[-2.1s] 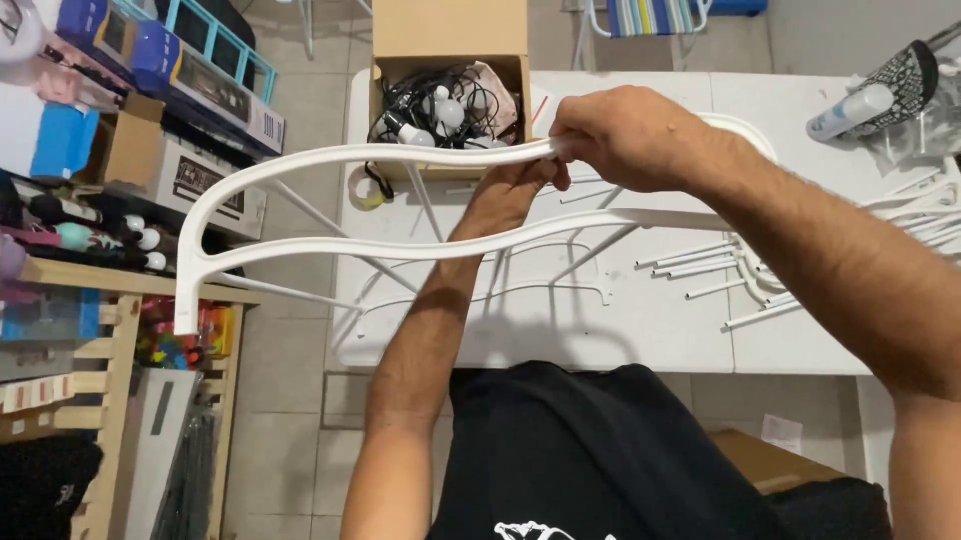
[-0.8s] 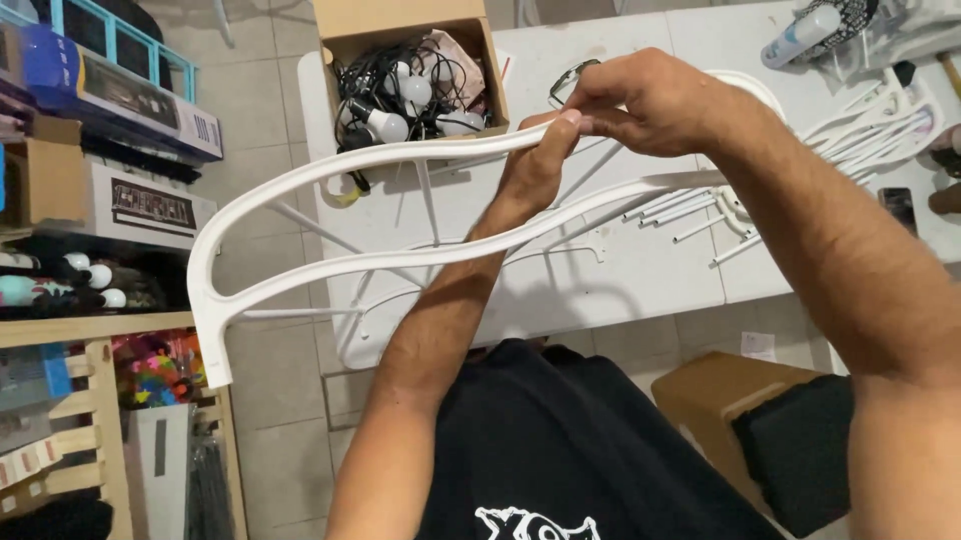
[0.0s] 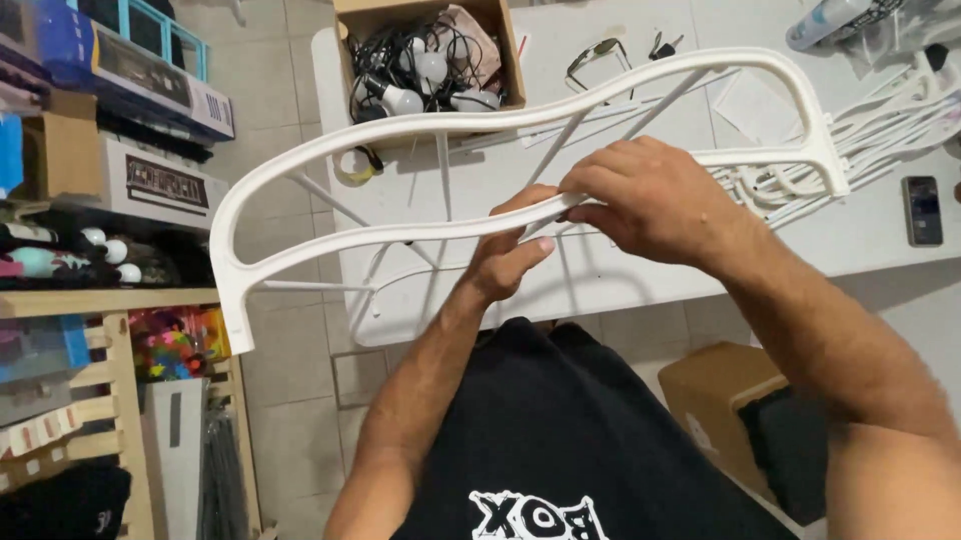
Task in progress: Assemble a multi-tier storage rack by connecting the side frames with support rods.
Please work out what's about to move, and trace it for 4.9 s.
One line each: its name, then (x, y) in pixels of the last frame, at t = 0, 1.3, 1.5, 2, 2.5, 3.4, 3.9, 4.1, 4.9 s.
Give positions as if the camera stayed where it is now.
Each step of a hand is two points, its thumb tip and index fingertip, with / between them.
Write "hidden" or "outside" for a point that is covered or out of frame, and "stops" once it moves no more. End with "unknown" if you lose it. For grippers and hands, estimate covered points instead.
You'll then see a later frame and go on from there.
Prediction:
left hand: (552, 243)/(570, 203) (556, 188)/(576, 212) (563, 201)/(577, 190) (368, 239)/(425, 209) (399, 210)/(424, 240) (408, 223)/(405, 252) (410, 217)/(391, 242) (425, 222)/(420, 229) (404, 219)/(439, 210)
right hand: (567, 218)/(566, 191) (563, 203)/(570, 192) (568, 202)/(569, 185) (580, 195)/(577, 175) (579, 197)/(578, 178) (577, 198)/(576, 184) (567, 205)/(570, 180) (491, 240)/(464, 198) (466, 229)/(435, 220)

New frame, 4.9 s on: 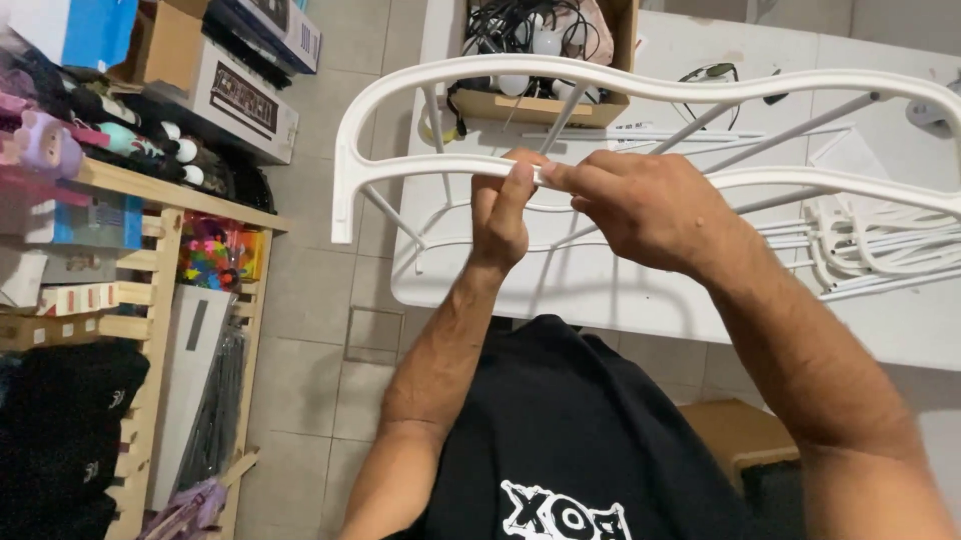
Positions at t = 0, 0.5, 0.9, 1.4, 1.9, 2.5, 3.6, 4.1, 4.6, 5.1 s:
white rack with wavy side frames and rods: (631, 158) (638, 166) (609, 171) (625, 162) (691, 165) (709, 170) (700, 169) (713, 172) (730, 173) (701, 177)
left hand: (526, 170)/(557, 172) (516, 185)/(508, 154) (712, 283)/(698, 285) (855, 101)/(869, 61) (851, 109)/(852, 102) (850, 115)/(867, 112) (835, 94)/(836, 94) (847, 105)/(875, 106) (879, 106)/(908, 114) (856, 111)/(849, 115)
right hand: (576, 198)/(549, 181) (787, 176)/(796, 134) (769, 197)/(825, 188) (765, 193)/(808, 170) (765, 194)/(802, 189) (764, 197)/(799, 199) (768, 201)/(807, 201) (913, 142)/(914, 118) (869, 114)/(828, 135) (838, 114)/(797, 128)

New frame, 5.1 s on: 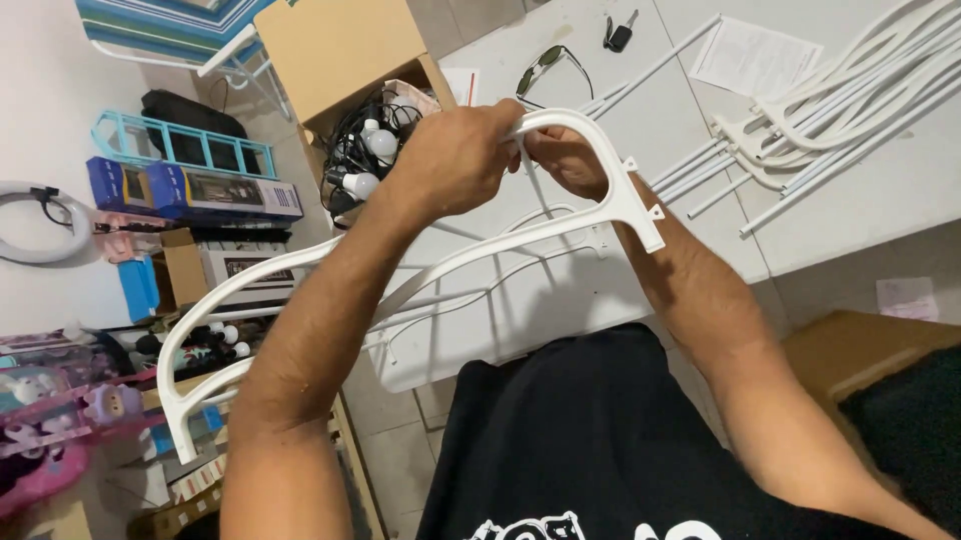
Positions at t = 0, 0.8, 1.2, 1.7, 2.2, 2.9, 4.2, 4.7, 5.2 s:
white rack with wavy side frames and rods: (426, 258) (392, 270) (385, 275) (402, 257) (366, 287) (401, 238) (451, 353) (419, 372) (407, 398)
left hand: (507, 145)/(508, 148) (408, 130)/(412, 103) (453, 249)/(421, 178) (389, 430)/(405, 386) (304, 373)/(301, 357) (261, 423)/(283, 420) (232, 355)/(302, 331) (155, 407)/(230, 377) (169, 430)/(238, 388)
right hand: (527, 133)/(514, 155) (498, 235)/(473, 113) (510, 220)/(482, 108) (518, 221)/(481, 120) (404, 319)/(340, 228) (549, 232)/(514, 90) (661, 248)/(593, 206) (676, 197)/(647, 165) (648, 270)/(624, 243)

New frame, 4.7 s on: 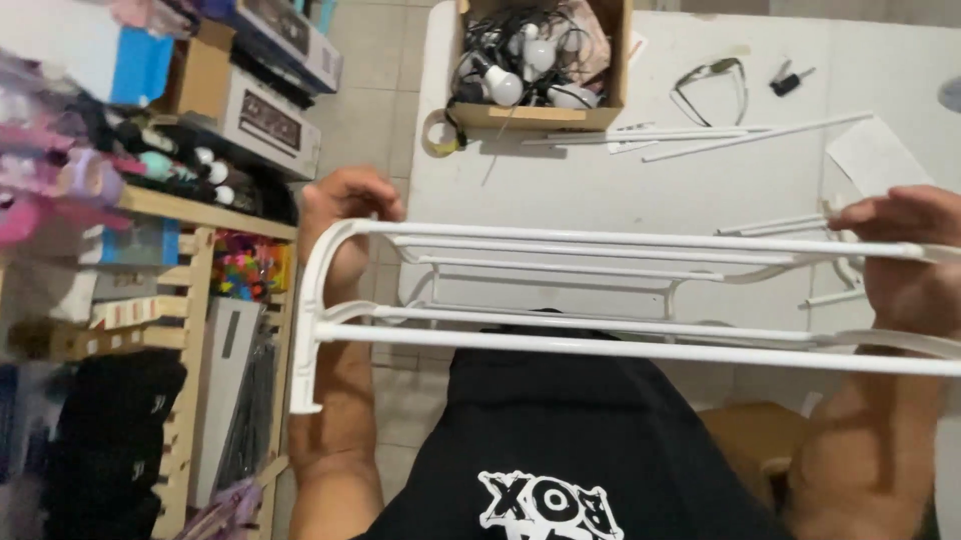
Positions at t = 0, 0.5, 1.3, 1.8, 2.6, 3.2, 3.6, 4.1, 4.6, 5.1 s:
white rack with wavy side frames and rods: (601, 288) (613, 307) (618, 288) (613, 292) (623, 312) (616, 323) (599, 317) (629, 323) (633, 275) (642, 216)
left hand: (305, 188)/(389, 200) (336, 221)/(410, 214) (338, 287)/(396, 300) (369, 304)/(442, 314) (348, 344)/(389, 370) (323, 307)/(351, 287) (412, 220)/(430, 235) (426, 252)/(452, 250) (445, 241)/(451, 259) (412, 220)/(439, 231)
right hand: (938, 233)/(895, 193) (924, 284)/(867, 253) (914, 354)/(898, 338) unknown

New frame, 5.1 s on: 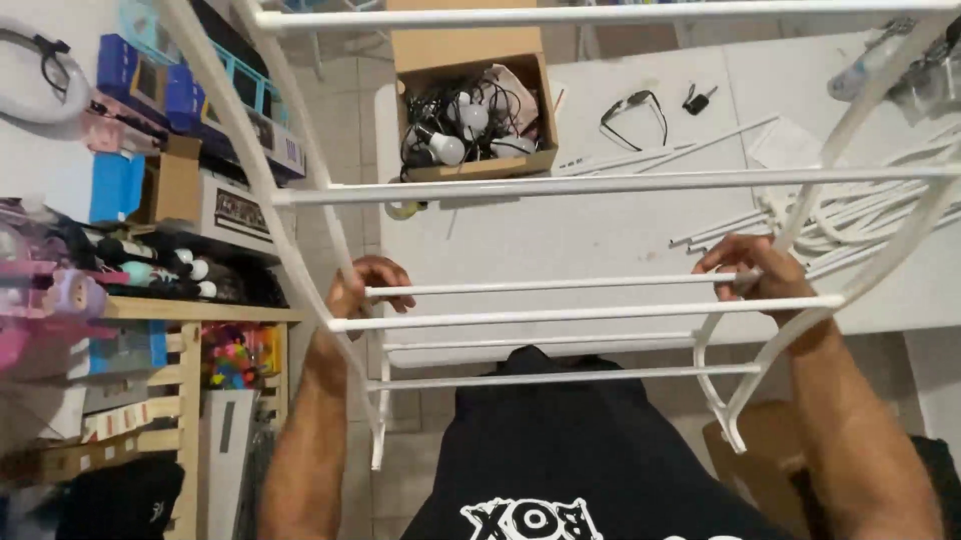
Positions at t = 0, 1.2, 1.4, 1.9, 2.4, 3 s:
white rack with wavy side frames and rods: (578, 247) (559, 182) (570, 205) (603, 229) (577, 231) (525, 216)
left hand: (373, 287)/(402, 292) (313, 309)/(341, 321) (315, 309)/(344, 320) (327, 309)/(347, 289) (324, 288)/(331, 301) (338, 284)/(340, 304)
right hand: (747, 248)/(710, 277) (840, 176)/(796, 211) (886, 234)/(798, 250) (950, 268)/(847, 254) (833, 287)/(818, 267) (718, 297)/(721, 292)

